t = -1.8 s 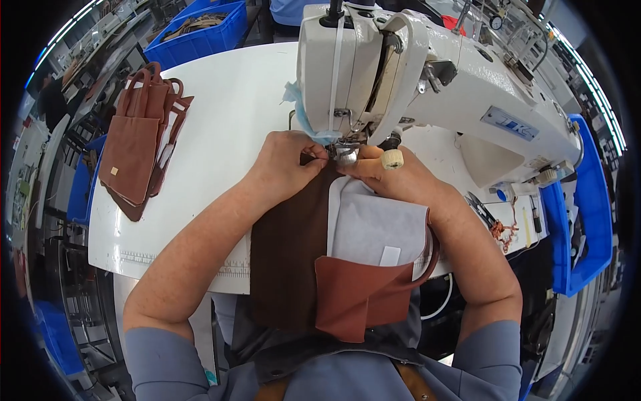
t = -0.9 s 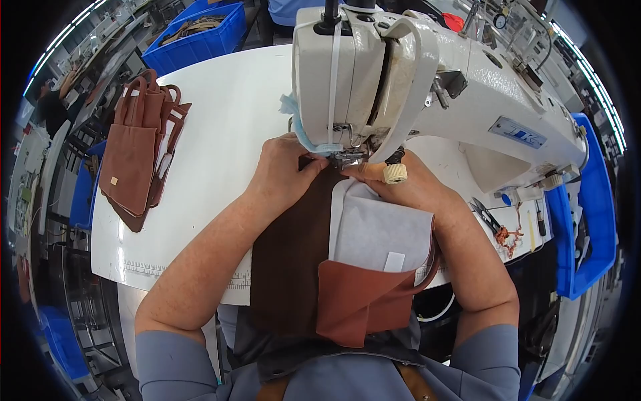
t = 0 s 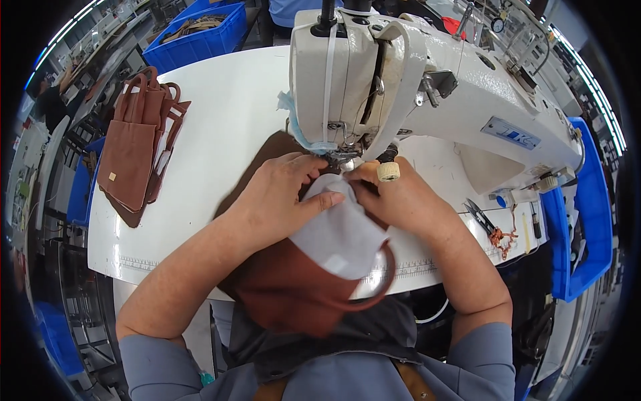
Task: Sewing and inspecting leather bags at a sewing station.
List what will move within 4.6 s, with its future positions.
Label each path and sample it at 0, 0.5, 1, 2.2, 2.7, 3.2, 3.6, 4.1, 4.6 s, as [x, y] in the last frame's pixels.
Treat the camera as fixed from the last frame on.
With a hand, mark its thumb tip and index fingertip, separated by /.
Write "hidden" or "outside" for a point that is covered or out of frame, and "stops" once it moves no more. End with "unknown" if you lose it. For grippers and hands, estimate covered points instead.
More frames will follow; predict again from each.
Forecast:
brown leather bag with white lining: [306, 246] [249, 182] [247, 186] [249, 172] [248, 160] [247, 157] [247, 169] [232, 248] [202, 213]
left hand: [336, 197]/[321, 170] [312, 215]/[319, 177] [313, 217]/[327, 180] [309, 189]/[321, 180] [311, 174]/[320, 167] [309, 174]/[319, 165] [311, 181]/[321, 171] [287, 210]/[282, 205] [121, 208]/[125, 206]
right hand: [357, 192]/[350, 179] [341, 210]/[342, 183] [351, 203]/[346, 178] [345, 187]/[349, 184] [347, 181]/[350, 172] [386, 137]/[371, 160] [386, 137]/[373, 163] [375, 154]/[376, 172] [311, 256]/[302, 239]

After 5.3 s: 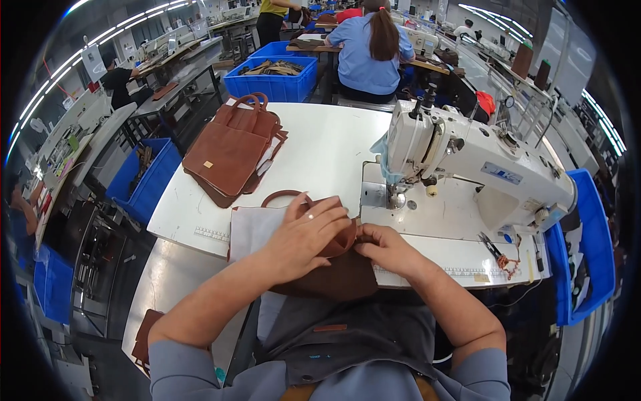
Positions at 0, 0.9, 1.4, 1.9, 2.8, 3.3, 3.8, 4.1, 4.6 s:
brown leather bag with white lining: [306, 251] [326, 253] [334, 284] [349, 282] [353, 284] [310, 256] [325, 249] [325, 249] [316, 238]
left hand: [332, 252]/[340, 220] [320, 222]/[338, 199] [353, 261]/[340, 248] [343, 266]/[338, 263] [339, 268]/[337, 264] [342, 208]/[341, 212] [361, 226]/[362, 219] [367, 225]/[369, 216] [351, 244]/[363, 234]
right hand: [354, 247]/[346, 243] [358, 220]/[367, 235] [367, 263]/[376, 263] [364, 271]/[369, 268] [364, 272]/[380, 272] [354, 241]/[355, 231] [370, 262]/[367, 246] stops

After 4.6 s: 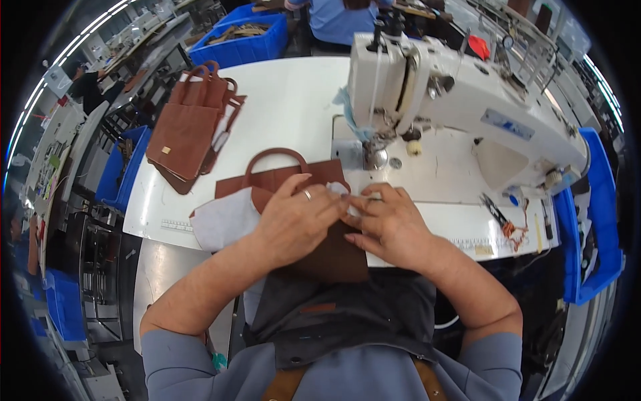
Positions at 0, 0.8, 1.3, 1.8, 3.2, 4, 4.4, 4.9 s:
brown leather bag with white lining: [283, 216] [310, 192] [308, 184] [306, 183] [309, 185] [308, 183] [313, 180] [317, 180]
left hand: [325, 219]/[339, 205] [349, 175]/[360, 162] [347, 172]/[357, 159] [355, 173]/[361, 161] unknown
right hand: [353, 238]/[347, 216] [373, 199]/[367, 179] [371, 195]/[368, 175] [373, 194]/[369, 175] [378, 195]/[373, 177] [379, 195]/[373, 177] [382, 192]/[375, 176] [385, 192]/[377, 175]

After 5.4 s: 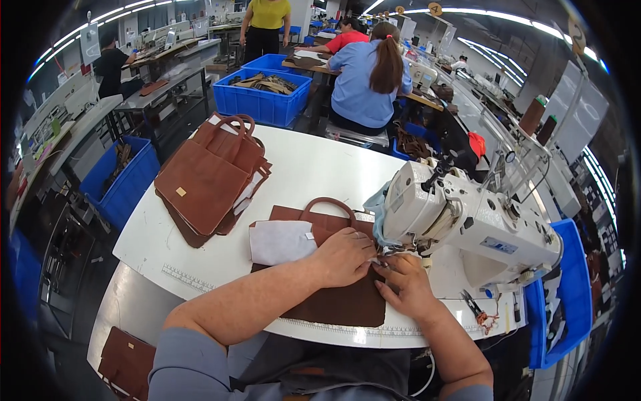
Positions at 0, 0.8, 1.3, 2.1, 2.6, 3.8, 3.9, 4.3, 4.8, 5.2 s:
brown leather bag with white lining: [319, 266] [328, 272] [327, 271] [325, 267] [325, 264] [334, 229] [336, 228] [331, 209] [330, 201] [314, 199]
left hand: [365, 265]/[372, 255] [359, 264]/[366, 257] [363, 268]/[364, 260] [360, 269]/[365, 259] [357, 269]/[364, 265] [362, 229]/[371, 213] [352, 238]/[358, 221] [363, 271]/[370, 263] [361, 258]/[365, 249] [347, 234]/[350, 224]

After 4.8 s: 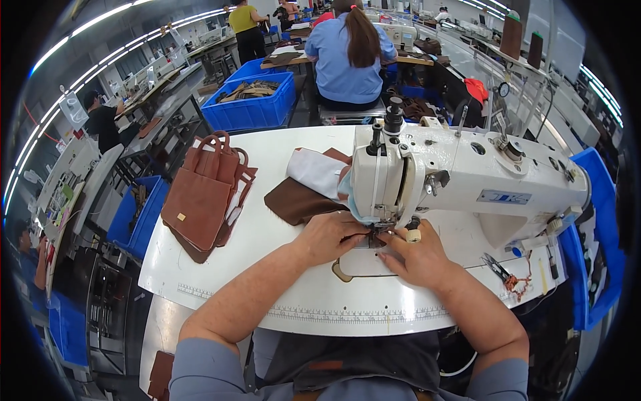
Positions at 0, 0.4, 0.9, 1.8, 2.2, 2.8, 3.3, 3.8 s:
brown leather bag with white lining: [316, 190] [307, 191] [280, 232] [297, 302] [273, 343] [258, 362] [249, 355] [136, 370]
left hand: [361, 241]/[366, 230] [349, 218]/[351, 207] [323, 235]/[311, 244] [249, 237]/[243, 227] [253, 349]/[237, 320] [212, 363]/[199, 337] [186, 348]/[192, 320] [108, 312]/[112, 301]
right hand: [384, 258]/[384, 238] [383, 261]/[383, 241] [382, 255]/[380, 239] [383, 253]/[380, 242] [333, 326]/[331, 294] [325, 327]/[334, 322] [317, 337]/[328, 332] [286, 282]/[285, 275]

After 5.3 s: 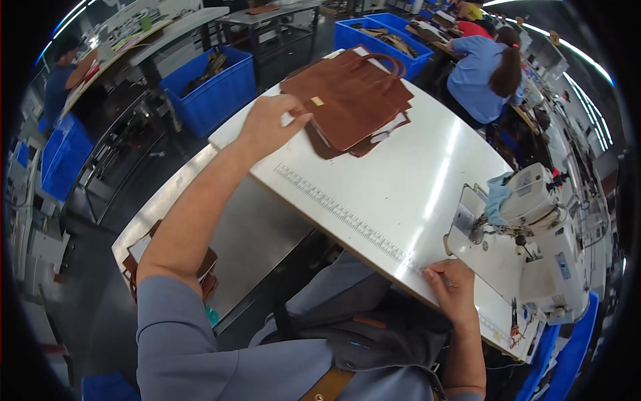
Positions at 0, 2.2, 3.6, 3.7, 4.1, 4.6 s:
brown leather bag with white lining: [346, 98] [383, 198] [420, 256] [415, 245] stops
left hand: [307, 121]/[298, 117] [470, 156]/[448, 154] [441, 267]/[460, 223] [424, 321]/[466, 268] [433, 301]/[454, 274] [442, 274]/[446, 257]
right hand: [429, 271]/[432, 269] [389, 135]/[377, 116] [457, 239]/[449, 234] [453, 235]/[447, 226] [457, 239]/[449, 227] [444, 247]/[451, 235]

